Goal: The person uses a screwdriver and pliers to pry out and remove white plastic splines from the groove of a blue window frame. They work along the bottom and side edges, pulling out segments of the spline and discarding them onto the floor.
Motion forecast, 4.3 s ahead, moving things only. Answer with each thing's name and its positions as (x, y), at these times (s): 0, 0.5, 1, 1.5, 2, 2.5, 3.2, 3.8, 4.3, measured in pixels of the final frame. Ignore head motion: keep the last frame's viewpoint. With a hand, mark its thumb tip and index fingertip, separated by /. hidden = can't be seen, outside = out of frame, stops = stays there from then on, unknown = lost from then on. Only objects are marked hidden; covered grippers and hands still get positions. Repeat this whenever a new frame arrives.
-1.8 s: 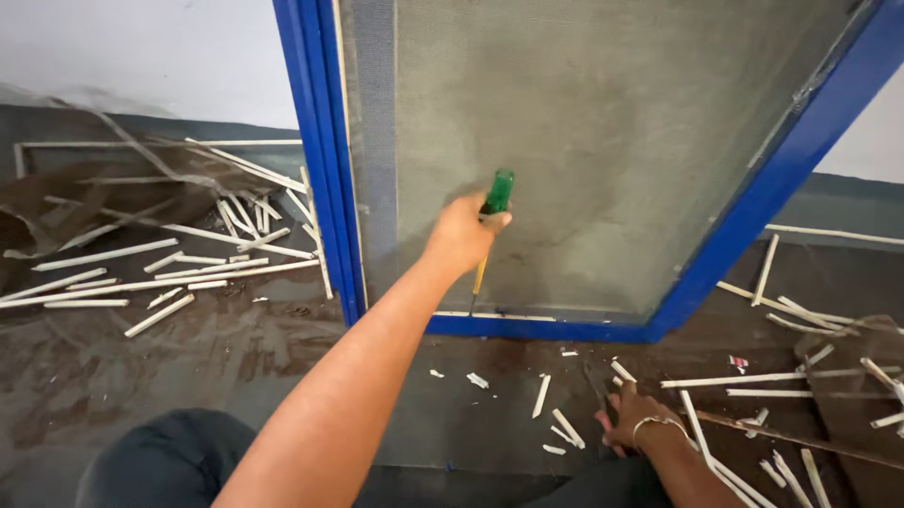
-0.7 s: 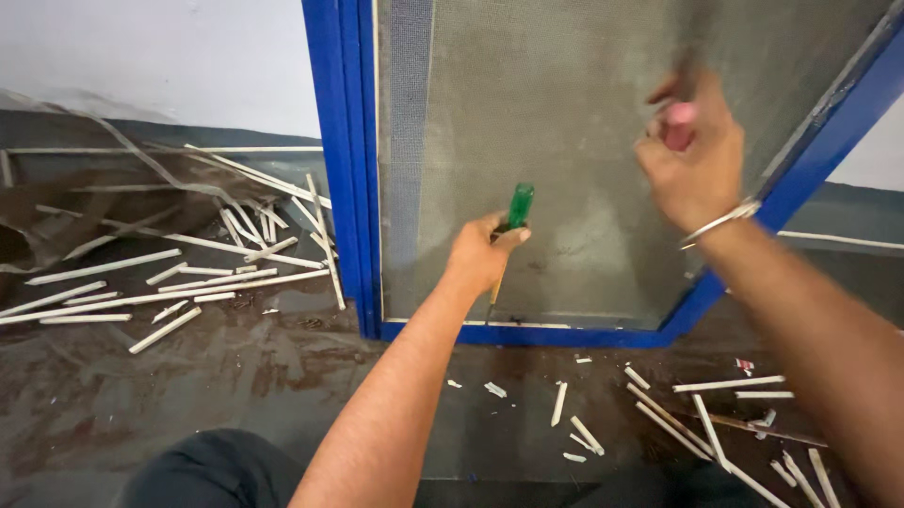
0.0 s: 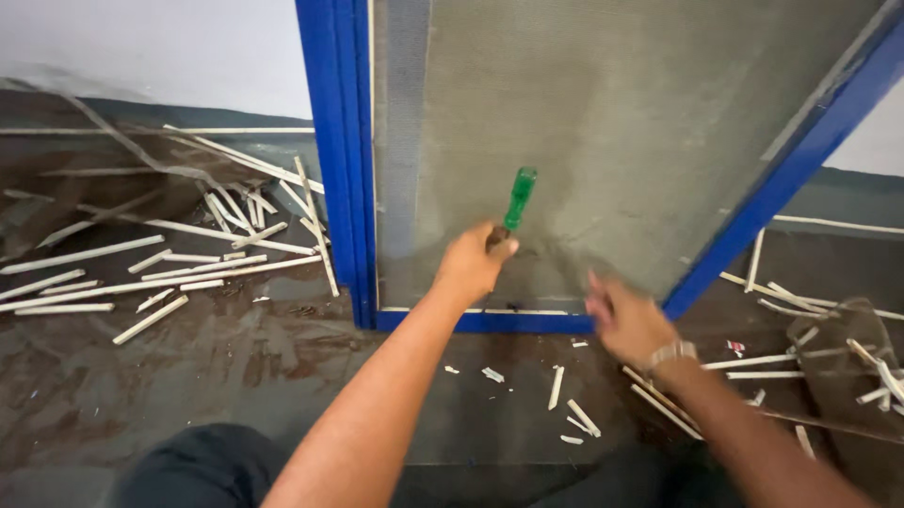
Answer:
green-handled screwdriver with yellow shaft: (510, 229) (508, 233) (524, 263) (552, 397) (565, 349) (587, 349) (556, 325) (569, 378) (542, 308)
red-handled pliers: (596, 294) (622, 391) stops
left hand: (514, 245)/(506, 231) (426, 330)/(417, 303) (426, 328)/(419, 306) (424, 335)/(420, 313) (420, 334)/(418, 308) (418, 326)/(414, 304) (419, 327)/(418, 303) stops
right hand: (595, 299)/(594, 275) (543, 190)/(560, 157) (534, 227)/(533, 227) (573, 454)/(590, 446) (599, 383)/(589, 348) (615, 368)/(589, 343) (590, 337)/(574, 325) (608, 398)/(590, 382) (573, 313)/(575, 319)

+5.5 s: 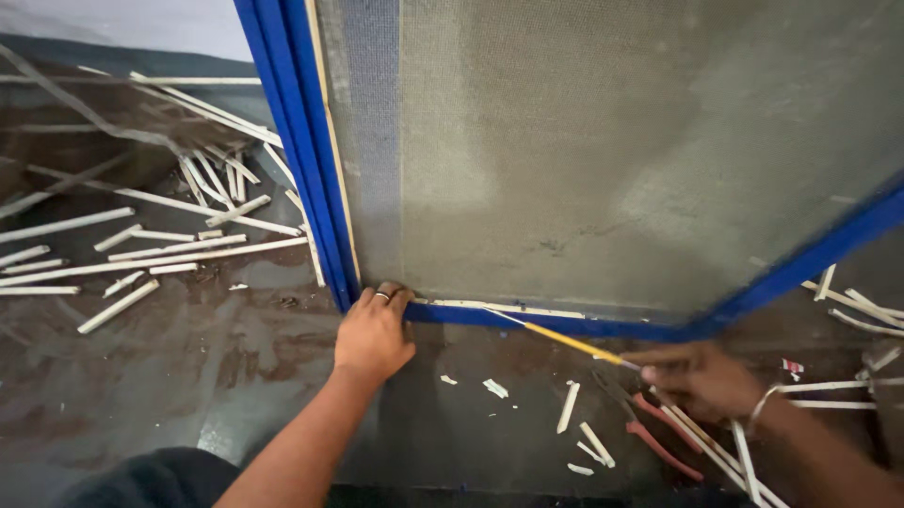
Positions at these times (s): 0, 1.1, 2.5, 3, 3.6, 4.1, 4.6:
green-handled screwdriver with yellow shaft: (607, 356) (600, 341) (593, 352) (595, 339) stops
right hand: (638, 371)/(627, 359) (631, 359)/(624, 341) (633, 379)/(617, 347) (642, 367)/(620, 337) (651, 380)/(627, 336) (630, 362)/(608, 335) (639, 353)/(616, 333)

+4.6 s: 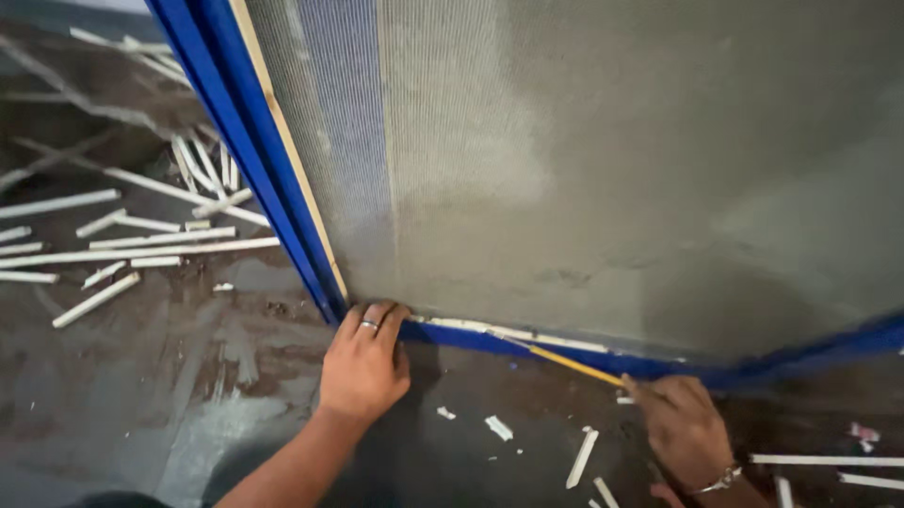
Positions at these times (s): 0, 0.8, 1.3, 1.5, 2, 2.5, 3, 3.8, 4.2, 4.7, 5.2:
green-handled screwdriver with yellow shaft: (600, 375) (601, 376) (629, 396) (617, 422) (667, 441) (620, 405) (588, 277) (577, 221) (526, 292) (529, 453) (587, 439)
left hand: (396, 351)/(401, 312) (461, 330)/(446, 322) (468, 332)/(454, 316) (472, 330)/(458, 313) (477, 330)/(464, 314) (476, 328)/(463, 310) (646, 318)/(642, 248) (600, 249)/(572, 251) (489, 290)/(453, 245) (339, 224)/(308, 214) (337, 216)/(314, 215)
right hand: (652, 402)/(628, 377) (633, 399)/(621, 371) (690, 466)/(661, 395) (656, 499)/(657, 435) outside/(733, 469) (660, 444)/(680, 441) (488, 183)/(519, 183) outside (481, 215)/(499, 206) outside/(544, 452) (604, 499)/(604, 457)

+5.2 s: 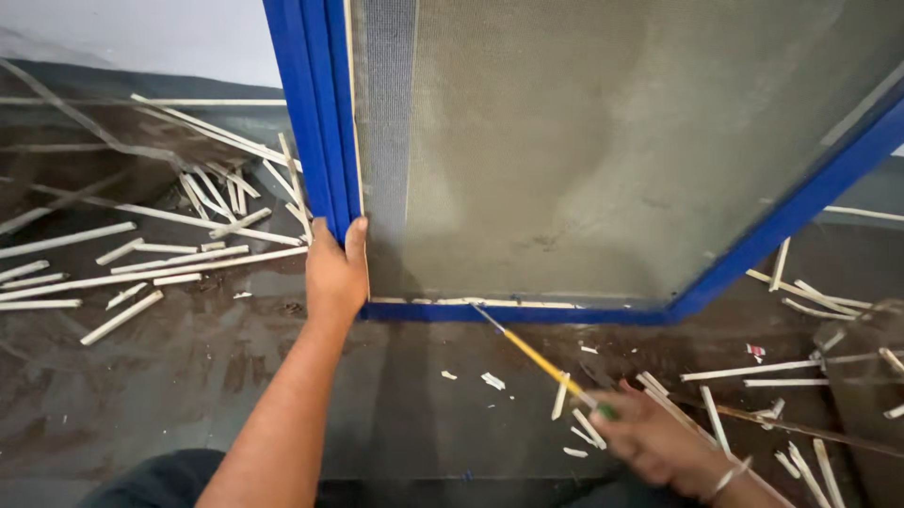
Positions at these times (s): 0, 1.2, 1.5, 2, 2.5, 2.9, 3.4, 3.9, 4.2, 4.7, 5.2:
green-handled screwdriver with yellow shaft: (568, 384) (558, 374) (583, 323) (565, 352) (594, 344) (585, 280) (576, 310) (564, 371) (579, 334) (651, 331) (597, 338)
left hand: (362, 219)/(337, 225) (356, 228)/(329, 219) (355, 227)/(328, 222) (354, 233)/(335, 231) (355, 232)/(325, 224) (356, 237)/(327, 230) (363, 236)/(319, 228) (359, 224)/(334, 218) (360, 225)/(336, 221) (369, 227)/(340, 227) (336, 225)/(281, 216)
right hand: (587, 424)/(583, 397) (587, 404)/(575, 392) (624, 347)/(618, 330) (593, 374)/(583, 364) (617, 363)/(611, 351) (605, 266)/(610, 291) (604, 307)/(610, 325) (596, 391)/(583, 386) (620, 363)/(607, 335) (697, 383)/(681, 340) (651, 371)/(629, 332)

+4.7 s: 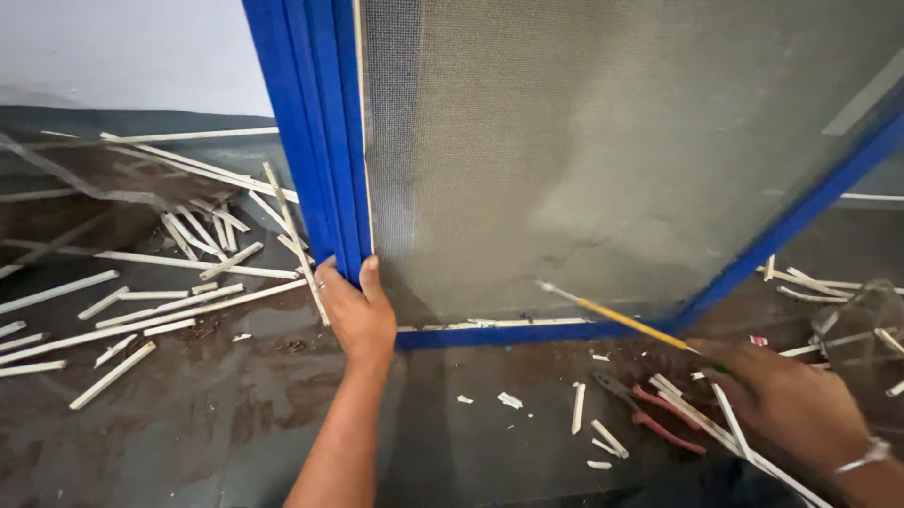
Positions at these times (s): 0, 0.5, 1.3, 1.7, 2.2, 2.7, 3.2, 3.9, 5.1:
green-handled screwdriver with yellow shaft: (664, 337) (618, 353) (535, 281) (538, 230) (515, 233) (519, 230) (524, 221) (519, 233) (523, 316)
red-handled pliers: (646, 411) (646, 411) (646, 411) (646, 411) (632, 411) (847, 86) (607, 176) (614, 243) (659, 409)
left hand: (371, 258)/(340, 259) (339, 260)/(281, 257) (540, 264)/(530, 233) (570, 220)/(558, 234) (548, 197)/(531, 233) (552, 200)/(536, 236) (554, 199)/(535, 230) (548, 207)/(532, 241) (556, 296)/(531, 329)
right hand: (716, 386)/(694, 343) (677, 384)/(650, 345) (548, 276)/(543, 250) (577, 163)/(590, 109) (611, 421)/(625, 393) (698, 128)/(705, 86) (648, 209)/(611, 160) (617, 262)/(622, 243) (523, 337)/(538, 322)

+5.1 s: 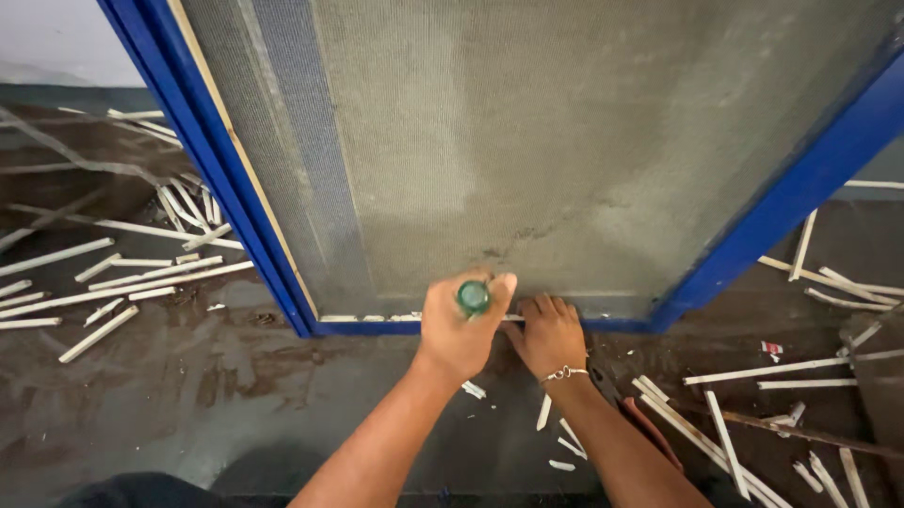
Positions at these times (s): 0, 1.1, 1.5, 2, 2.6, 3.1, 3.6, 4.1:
green-handled screwdriver with yellow shaft: (473, 299) (487, 402) (565, 380) (552, 383) (568, 325) (616, 333) (604, 348) (621, 336)
left hand: (509, 280)/(483, 314) (538, 443)/(503, 447) (634, 426)/(618, 407) (601, 450)/(612, 421) (291, 251)/(265, 242) (300, 251)/(285, 250) stops
right hand: (503, 324)/(521, 310) (494, 322)/(522, 311) (512, 320)/(521, 310) (606, 446)/(595, 385) (594, 344)/(585, 331) (645, 332)/(633, 330) (630, 365)/(621, 345) (664, 356)/(662, 342)

